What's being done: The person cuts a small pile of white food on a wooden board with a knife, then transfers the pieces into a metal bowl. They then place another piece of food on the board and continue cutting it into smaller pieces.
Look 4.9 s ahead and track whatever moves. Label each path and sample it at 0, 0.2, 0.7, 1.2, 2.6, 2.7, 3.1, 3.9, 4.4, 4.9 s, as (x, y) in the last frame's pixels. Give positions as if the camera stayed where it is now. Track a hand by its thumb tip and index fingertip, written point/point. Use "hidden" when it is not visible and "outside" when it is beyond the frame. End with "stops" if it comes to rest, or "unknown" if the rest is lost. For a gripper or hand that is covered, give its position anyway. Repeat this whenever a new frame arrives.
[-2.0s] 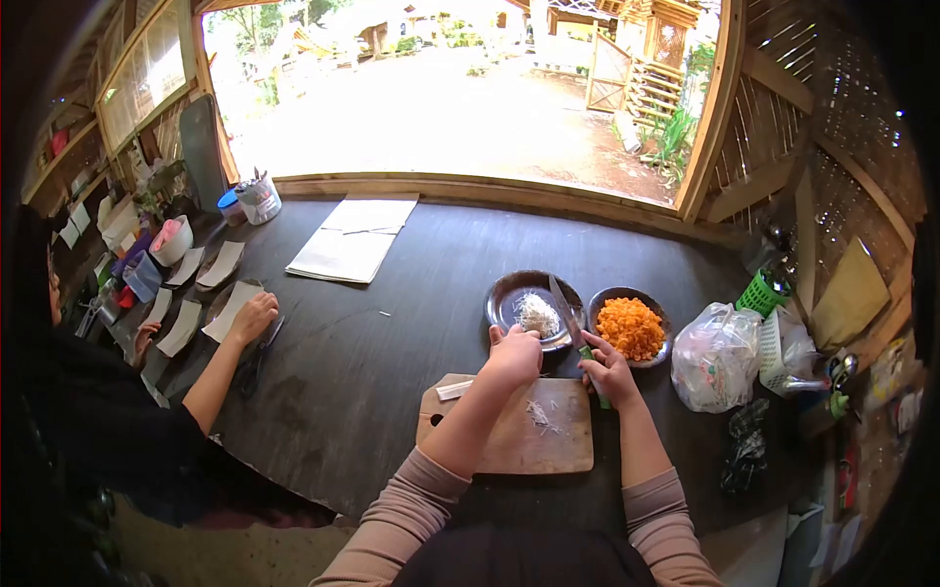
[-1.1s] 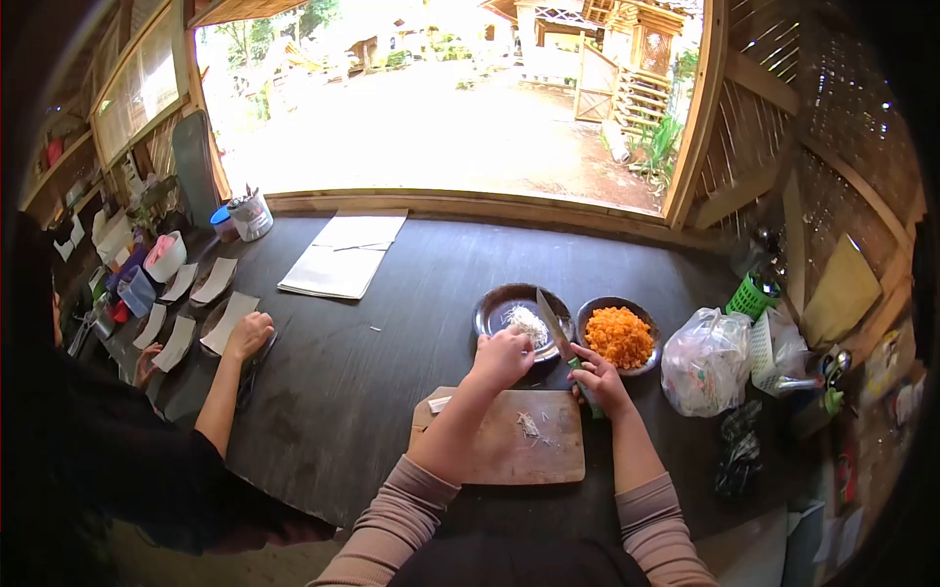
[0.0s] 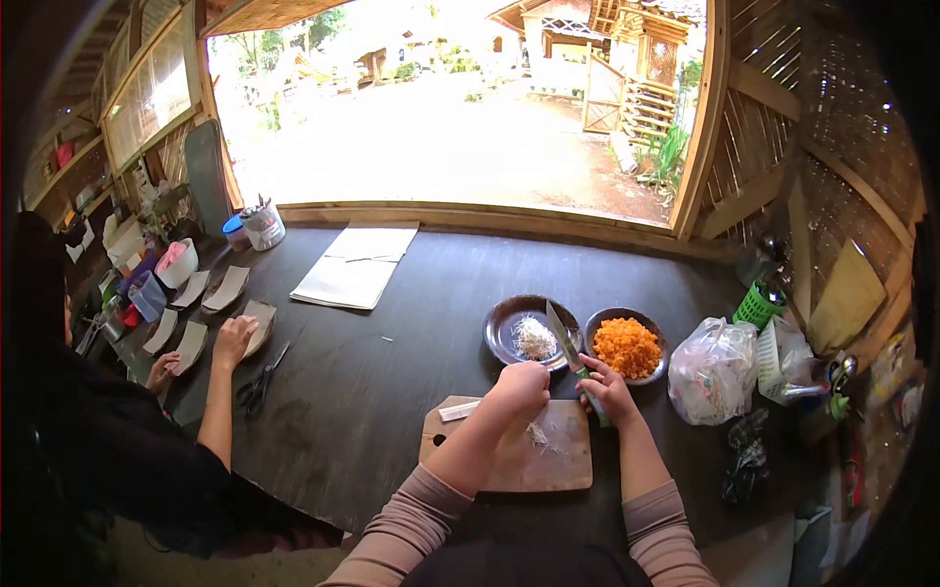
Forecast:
green-handled kitchen knife: (573, 357) (573, 357) (574, 357) (575, 360) (565, 464) (563, 467) (563, 469) (581, 470) (587, 480) (590, 470)
left hand: (540, 392)/(538, 389) (541, 391)/(541, 390) (548, 387)/(544, 386) (543, 333)/(538, 331) (512, 427)/(532, 407) (511, 427)/(532, 406) (515, 429)/(535, 403) (522, 439)/(542, 407) (524, 447)/(546, 427) (526, 450)/(544, 428)
right hand: (582, 380)/(579, 353) (582, 380)/(579, 353) (582, 380)/(580, 352) (584, 379)/(580, 353) (582, 489)/(572, 469) (581, 493)/(571, 472) (581, 489)/(571, 473) (604, 496)/(599, 477) (609, 503)/(607, 486) (618, 499)/(614, 487)

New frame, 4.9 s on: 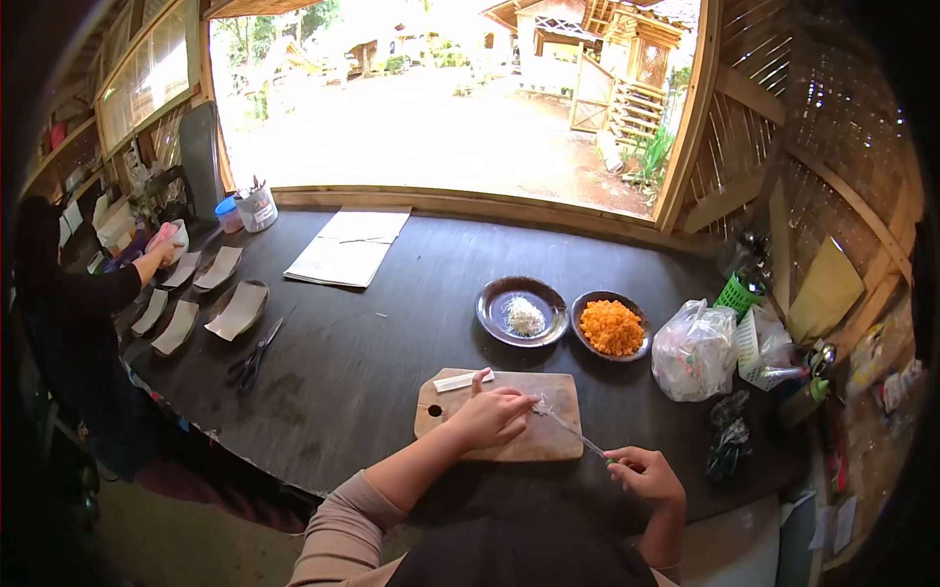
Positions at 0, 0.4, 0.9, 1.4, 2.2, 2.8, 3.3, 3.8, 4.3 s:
green-handled kitchen knife: (582, 437) (595, 457) (580, 457) (582, 451) (559, 450) (557, 448) (560, 449) (560, 446) (568, 385)
small pile of shredded white food: (539, 406) (540, 403) (541, 405) (541, 405) (535, 403) (536, 403) (537, 404) (539, 403) (542, 341)
left hand: (520, 418)/(537, 397) (520, 422)/(533, 398) (525, 434)/(535, 401) (524, 437)/(530, 395) (528, 441)/(529, 398) (525, 429)/(525, 391) (520, 425)/(519, 389) (522, 414)/(524, 380) (477, 357)/(505, 354)
right hand: (610, 465)/(605, 454) (612, 471)/(601, 455) (593, 463)/(582, 450) (594, 455)/(586, 444) (567, 459)/(561, 445) (567, 458)/(561, 443) (570, 457)/(562, 442) (570, 456)/(563, 442) (578, 386)/(571, 373)

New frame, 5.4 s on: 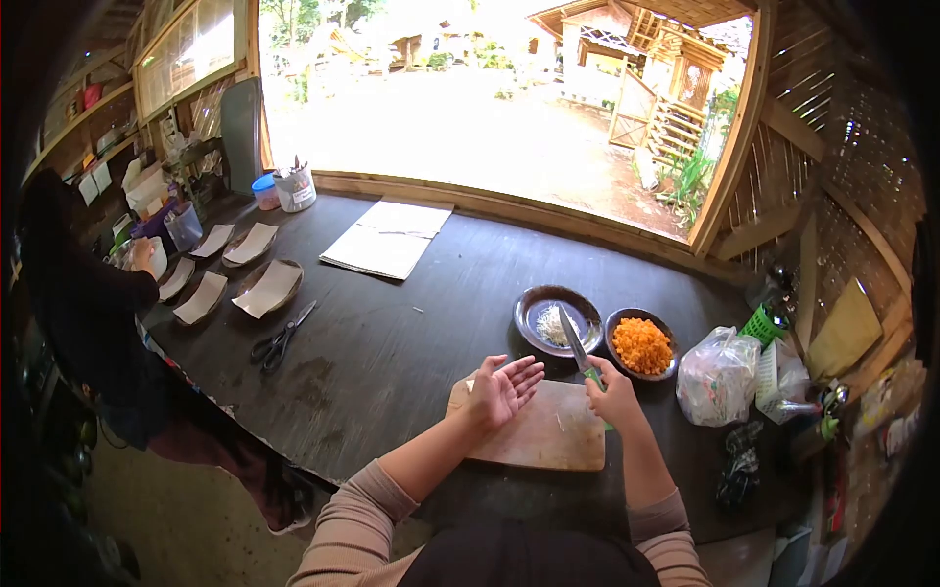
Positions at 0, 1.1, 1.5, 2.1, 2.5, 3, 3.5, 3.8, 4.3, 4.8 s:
green-handled kitchen knife: (582, 361) (597, 451) (599, 450) (592, 456) (592, 458) (592, 458) (592, 457) (592, 457) (612, 386) (594, 355)
left hand: (505, 351)/(535, 354) (551, 428)/(558, 407) (547, 426)/(550, 415) (548, 431)/(553, 422) (548, 435)/(557, 429) (546, 440)/(561, 430) (544, 427)/(551, 415) (545, 418)/(556, 401) (494, 390)/(491, 378) (491, 380)/(489, 377)
right hand: (588, 378)/(588, 356) (612, 464)/(607, 446) (612, 465)/(606, 446) (606, 471)/(599, 453) (604, 471)/(597, 454) unknown

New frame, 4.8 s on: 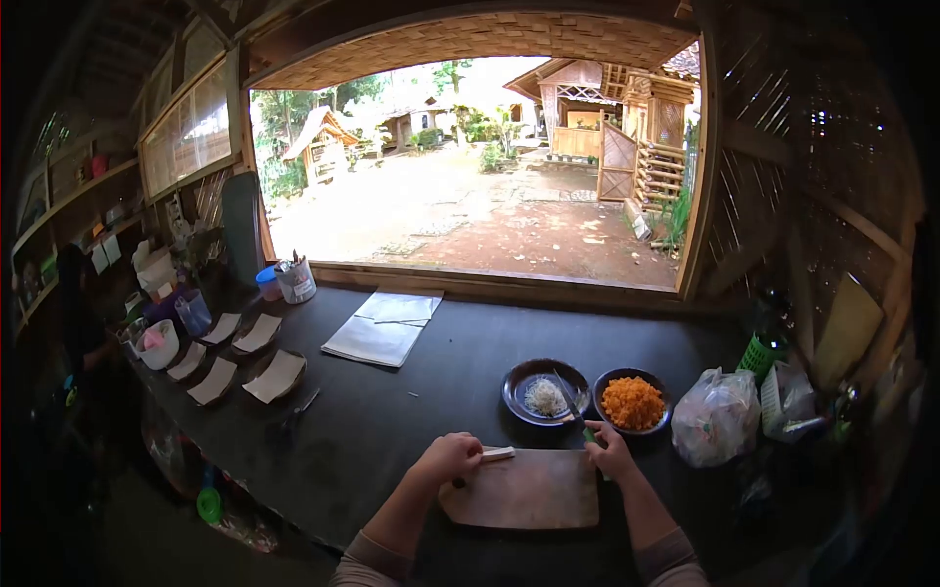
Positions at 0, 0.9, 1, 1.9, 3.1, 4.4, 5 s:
green-handled kitchen knife: (580, 420) (584, 417) (585, 419) (583, 416) (584, 418) (558, 498) (557, 499)
white food strip: (493, 455) (530, 496) (530, 497) (547, 493) hidden (546, 487) hidden
left hand: (480, 453)/(479, 451) (518, 499)/(521, 491) (515, 504)/(518, 499) (545, 496)/(544, 495) (548, 501)/(546, 499) (539, 502)/(543, 497) (533, 509)/(542, 500)
right hand: (587, 440)/(585, 420) (596, 436)/(591, 415) (596, 436)/(591, 415) (595, 433)/(588, 414) (594, 431)/(588, 413) (579, 536)/(568, 501) (575, 536)/(567, 504)

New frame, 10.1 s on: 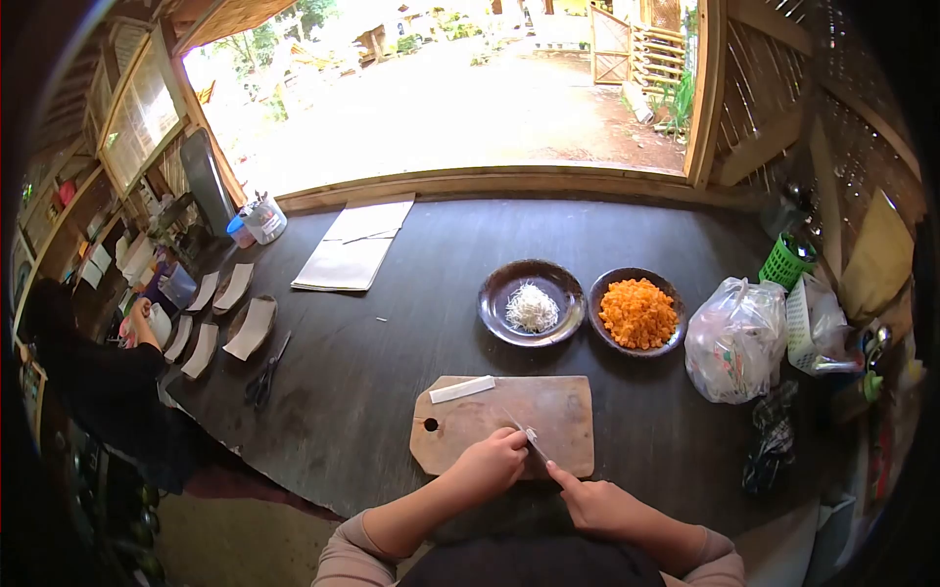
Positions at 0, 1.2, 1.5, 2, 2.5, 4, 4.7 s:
left hand: (518, 463)/(522, 453) (519, 461)/(518, 455) (521, 464)/(520, 458) (519, 464)/(521, 456) (519, 463)/(519, 456) (517, 467)/(506, 467) (523, 468)/(511, 471)

